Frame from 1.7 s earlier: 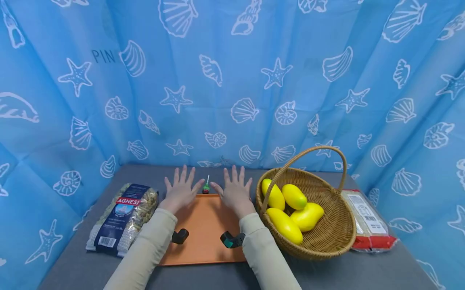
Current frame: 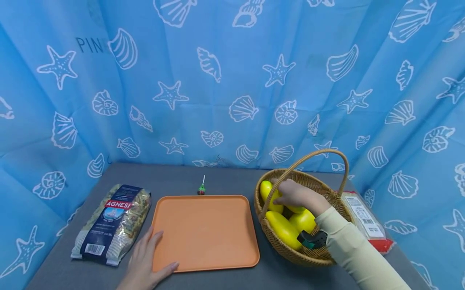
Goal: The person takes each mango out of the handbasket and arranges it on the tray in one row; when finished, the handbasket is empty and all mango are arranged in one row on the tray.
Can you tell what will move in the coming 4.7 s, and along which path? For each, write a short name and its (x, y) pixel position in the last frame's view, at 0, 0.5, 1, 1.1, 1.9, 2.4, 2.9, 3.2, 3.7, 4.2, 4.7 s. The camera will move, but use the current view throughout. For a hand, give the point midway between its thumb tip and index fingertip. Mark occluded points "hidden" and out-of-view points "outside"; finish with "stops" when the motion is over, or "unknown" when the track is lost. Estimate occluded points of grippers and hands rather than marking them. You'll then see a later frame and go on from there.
yellow mango: (271, 196) (270, 196) (270, 194) (269, 194) (284, 193) (300, 203) (307, 218) (289, 230) (214, 233) (184, 218) (172, 216)

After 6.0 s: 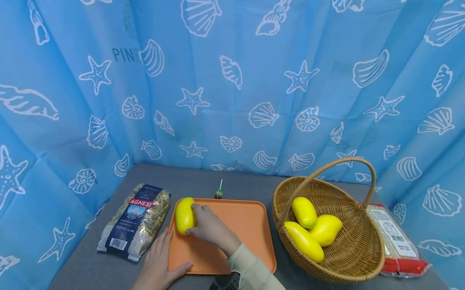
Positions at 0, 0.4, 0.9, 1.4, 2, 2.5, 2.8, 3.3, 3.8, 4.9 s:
yellow mango: (304, 212) (304, 212) (304, 212) (304, 212) (304, 212) (305, 213) (305, 214) (303, 212) (302, 213) (321, 209)
right hand: (193, 219) (192, 219) (199, 221) (256, 252) (313, 203) (309, 205) (309, 205) (308, 209) (305, 211) (326, 209)

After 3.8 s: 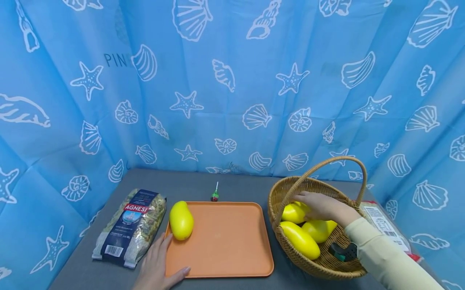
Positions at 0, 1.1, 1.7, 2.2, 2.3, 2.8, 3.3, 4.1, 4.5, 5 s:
yellow mango: (296, 213) (314, 207) (330, 220) (315, 244) (302, 243) (229, 226) (210, 218) (204, 217) stops
right hand: (301, 210) (320, 207) (333, 221) (323, 239) (309, 240) (236, 224) (216, 218) (210, 213) stops

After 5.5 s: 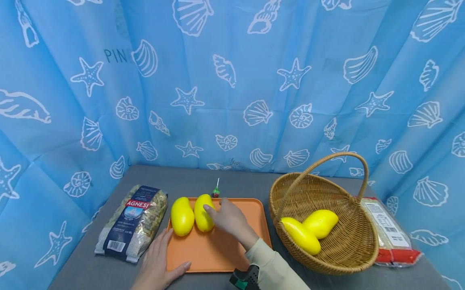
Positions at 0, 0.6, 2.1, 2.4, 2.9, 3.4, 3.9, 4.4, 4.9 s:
yellow mango: (301, 235) (301, 235) (300, 235) (300, 234) (297, 228) (297, 227) (295, 228) (296, 226) (307, 222)
right hand: (217, 206) (256, 224) (300, 232) (299, 232) (293, 225) (295, 227) (293, 227) (295, 227) (306, 223)

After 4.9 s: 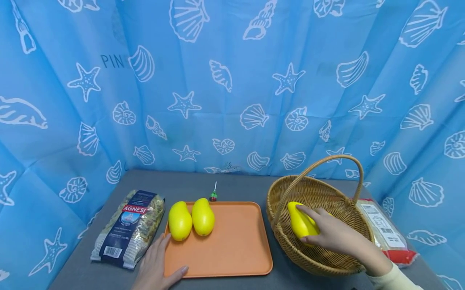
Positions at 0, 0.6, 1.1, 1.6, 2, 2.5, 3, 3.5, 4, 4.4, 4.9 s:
yellow mango: (304, 223) (312, 224) (311, 236) (272, 240) (243, 237) (231, 225) (226, 222) (225, 217) stops
right hand: (303, 225) (310, 227) (308, 240) (271, 243) (241, 239) (231, 225) (228, 220) (228, 214) stops

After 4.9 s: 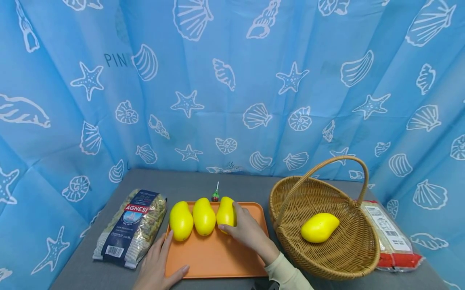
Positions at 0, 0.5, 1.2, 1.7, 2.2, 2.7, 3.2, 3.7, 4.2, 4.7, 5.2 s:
yellow mango: (320, 228) (320, 228) (320, 228) (320, 228) (322, 233) (321, 232) (320, 230) (319, 228) (318, 223) (317, 215) (315, 218)
right hand: (231, 214) (239, 216) (286, 235) (324, 213) (318, 215) unknown

